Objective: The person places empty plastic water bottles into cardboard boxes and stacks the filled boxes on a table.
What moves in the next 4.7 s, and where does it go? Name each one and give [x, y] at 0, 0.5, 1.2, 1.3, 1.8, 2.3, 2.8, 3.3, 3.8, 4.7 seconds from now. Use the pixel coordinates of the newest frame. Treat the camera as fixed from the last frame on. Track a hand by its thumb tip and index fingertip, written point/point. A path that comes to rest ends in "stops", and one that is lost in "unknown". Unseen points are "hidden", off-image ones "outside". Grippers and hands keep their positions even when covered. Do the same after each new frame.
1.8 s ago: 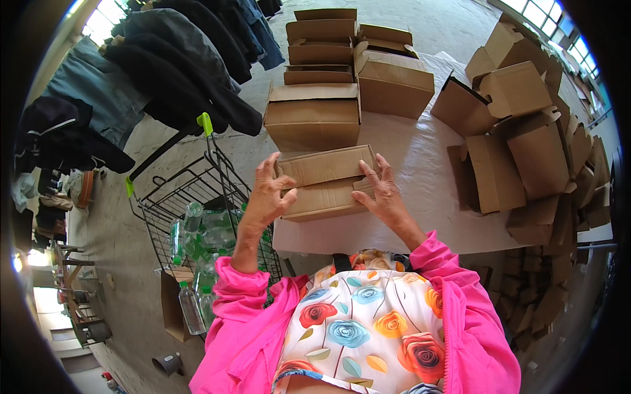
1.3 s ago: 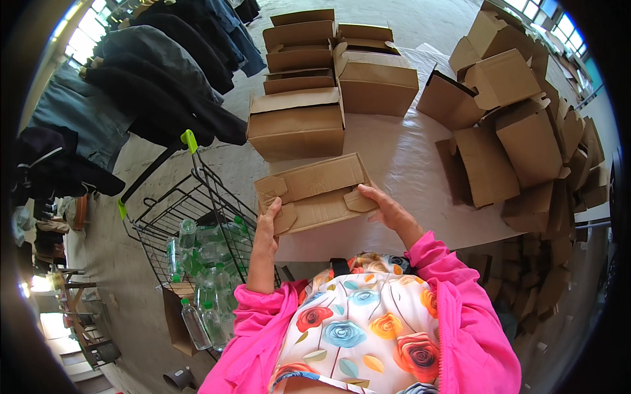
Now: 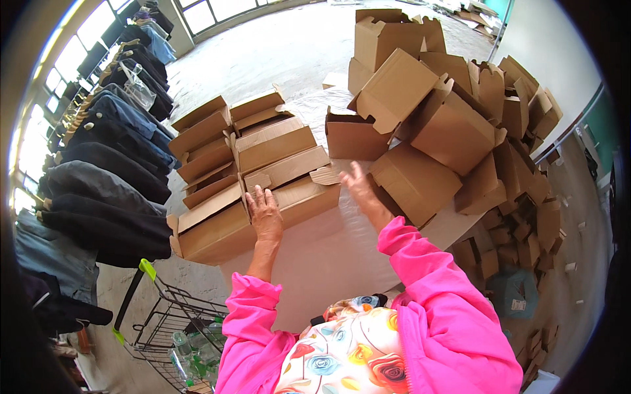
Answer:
deep brown cardboard box: [396, 90] [405, 82] [265, 198] [223, 282] [230, 314] [251, 296] [266, 296] [272, 299] [267, 296] [266, 296]
clear bottle with green cap: hidden hidden hidden hidden hidden hidden hidden [228, 367] [194, 390] hidden
left hand: [269, 205]/[265, 190] [290, 236]/[288, 214] [218, 315]/[212, 291] [208, 333]/[205, 309] [214, 341]/[214, 323] [216, 345]/[217, 334] [248, 367]/[227, 368] [244, 369]/[224, 365] [202, 384]/[185, 390] [272, 284]/[266, 269]
right hand: [339, 174]/[351, 162] [406, 127]/[406, 126] [420, 211]/[415, 185] [357, 257]/[349, 248] [286, 317]/[276, 317] [293, 302]/[288, 280] [312, 300]/[303, 270] [317, 295]/[309, 268] [311, 286]/[301, 258] [312, 272]/[311, 244]

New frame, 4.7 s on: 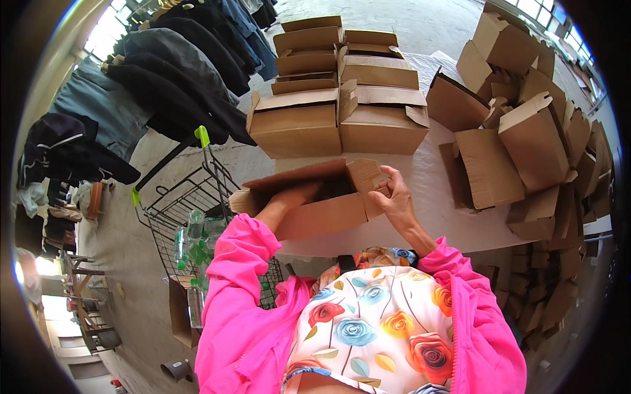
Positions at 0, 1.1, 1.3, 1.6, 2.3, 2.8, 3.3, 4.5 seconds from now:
deep brown cardboard box: [314, 200] [302, 196] [303, 198] [304, 202] [305, 198] [309, 200] [328, 192] [440, 41]
left hand: [321, 196]/[321, 181] [303, 196]/[285, 164] [294, 194]/[280, 164] [293, 203]/[289, 197] [255, 205]/[255, 196] [274, 209]/[274, 207] [282, 225]/[268, 204] [414, 39]/[405, 33]
right hand: [371, 195]/[382, 169] [339, 219]/[336, 194] [339, 219]/[337, 195] [338, 218]/[344, 183] [338, 208]/[347, 177] [350, 193]/[345, 187] [387, 196]/[388, 168] [465, 51]/[464, 54]

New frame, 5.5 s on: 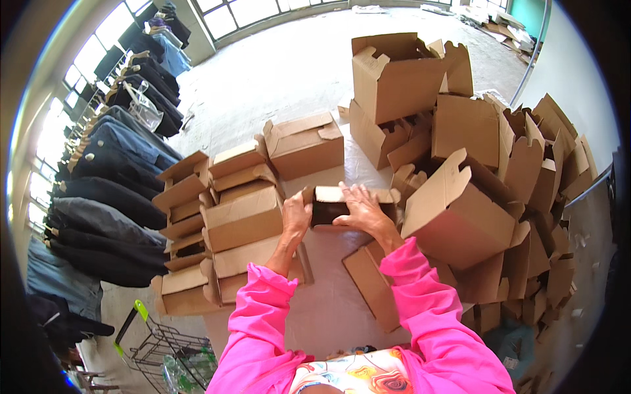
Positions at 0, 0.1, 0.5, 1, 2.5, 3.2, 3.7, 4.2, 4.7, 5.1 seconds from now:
narrow brown cardboard box: [343, 208] [339, 208] [298, 296] [281, 337] [276, 343] [274, 339] [264, 360] [270, 354] [269, 351] [275, 344]
clear bottle with green cap: hidden hidden hidden hidden outside [287, 342] [284, 356] hidden hidden hidden
left hand: [309, 202]/[308, 193] [311, 206]/[309, 197] [236, 326]/[228, 309] [220, 378]/[217, 370] outside [295, 354]/[287, 329] [278, 361]/[272, 346] [251, 369]/[237, 354] [240, 358]/[235, 349] [246, 347]/[244, 336]
right hand: [337, 222]/[346, 183] [354, 223]/[359, 186] [372, 267]/[381, 236] [313, 334]/[313, 330] [300, 324]/[298, 316] [300, 314]/[304, 314] [307, 365]/[303, 351] [305, 347]/[300, 337] [304, 346]/[299, 337] [309, 338]/[316, 323]

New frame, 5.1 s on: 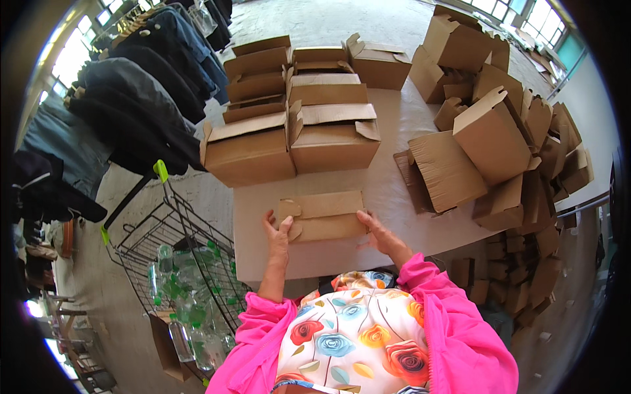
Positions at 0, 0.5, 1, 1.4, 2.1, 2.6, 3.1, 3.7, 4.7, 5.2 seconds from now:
narrow brown cardboard box: [323, 217] [323, 219] [394, 167] [424, 84] [388, 81] stops
creased brown cardboard box: [442, 172] [442, 172] [442, 172] [442, 172] [442, 172] [453, 167] [443, 172] [360, 206] [284, 200] [280, 205]
clear bottle with white label: hidden hidden hidden hidden hidden hidden hidden [209, 355] [207, 353] [169, 330]
left hand: [289, 217]/[284, 210] [289, 229]/[292, 221] [363, 202]/[331, 147] [396, 81]/[381, 62] [379, 92]/[377, 81] [418, 175]/[409, 156] [376, 207]/[378, 195] [210, 291]/[202, 282] [231, 346]/[208, 342] [166, 346]/[148, 344]
right hand: [362, 214]/[362, 210] [365, 220]/[358, 205] [432, 195]/[426, 173] [451, 97]/[444, 90] [401, 87]/[407, 89] [450, 182]/[464, 165] [451, 196]/[451, 185] [420, 189]/[416, 182] [325, 183]/[327, 169] [315, 195]/[314, 180]

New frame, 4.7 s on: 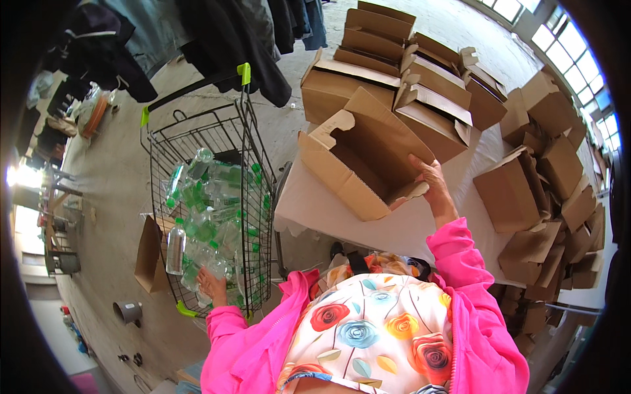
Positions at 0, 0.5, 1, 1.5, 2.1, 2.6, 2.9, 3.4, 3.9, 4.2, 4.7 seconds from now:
creased brown cardboard box: [367, 155] [367, 157] [386, 168] [389, 162] [392, 171] [390, 170] [385, 171] [374, 168] [456, 175] [530, 149] [527, 108]
clear bottle with white label: [197, 278] [182, 238] [415, 159] [390, 184] [390, 184] hidden hidden hidden hidden hidden hidden
left hand: [224, 279]/[203, 266] [170, 256]/[147, 245] [397, 178]/[411, 142] [390, 173]/[393, 160] [359, 193]/[365, 152] [347, 162]/[344, 133] [349, 151]/[345, 134] [333, 147]/[331, 133] [392, 171]/[385, 148] [470, 136]/[468, 110] [499, 97]/[493, 82]
right hand: [412, 157]/[415, 147] [400, 163]/[400, 150] [414, 164]/[413, 155] [421, 159]/[417, 155] [417, 174]/[418, 162] [419, 193]/[409, 180] [419, 181]/[414, 178] [405, 186]/[385, 193] [478, 188]/[459, 183] [556, 171]/[539, 153] [549, 121]/[535, 116]

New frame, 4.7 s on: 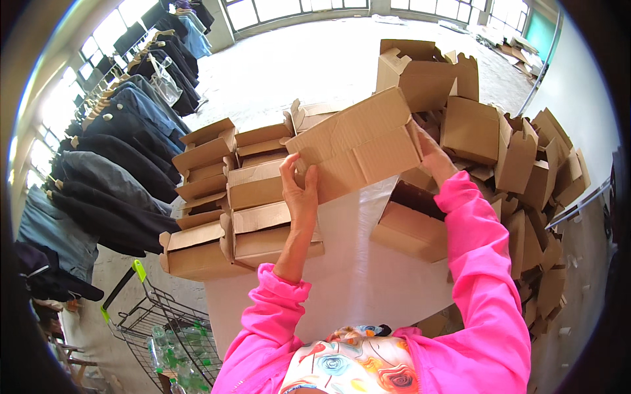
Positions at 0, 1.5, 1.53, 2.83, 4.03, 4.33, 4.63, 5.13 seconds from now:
creased brown cardboard box: [355, 145] [350, 181] stops
brown cardboard box with notched flaps: [412, 221] [412, 221] [412, 221] [293, 305] [266, 314] [264, 314] [261, 312] [258, 308]
clear bottle with green cap and label: hidden hidden hidden hidden hidden [204, 367] [180, 391] [208, 346]
left hand: [310, 170]/[295, 158] [322, 184]/[322, 169] [322, 188]/[322, 172] [265, 332]/[255, 315] [226, 371]/[210, 365] [213, 371]/[195, 372] [175, 393]/outside [225, 354]/[190, 334]
right hand: [406, 115]/[388, 122] [401, 177]/[398, 178] [407, 182]/[405, 180] [292, 351]/[289, 350] [273, 324]/[257, 309] [269, 320]/[254, 293] [264, 315]/[249, 284] [262, 324]/[250, 278]

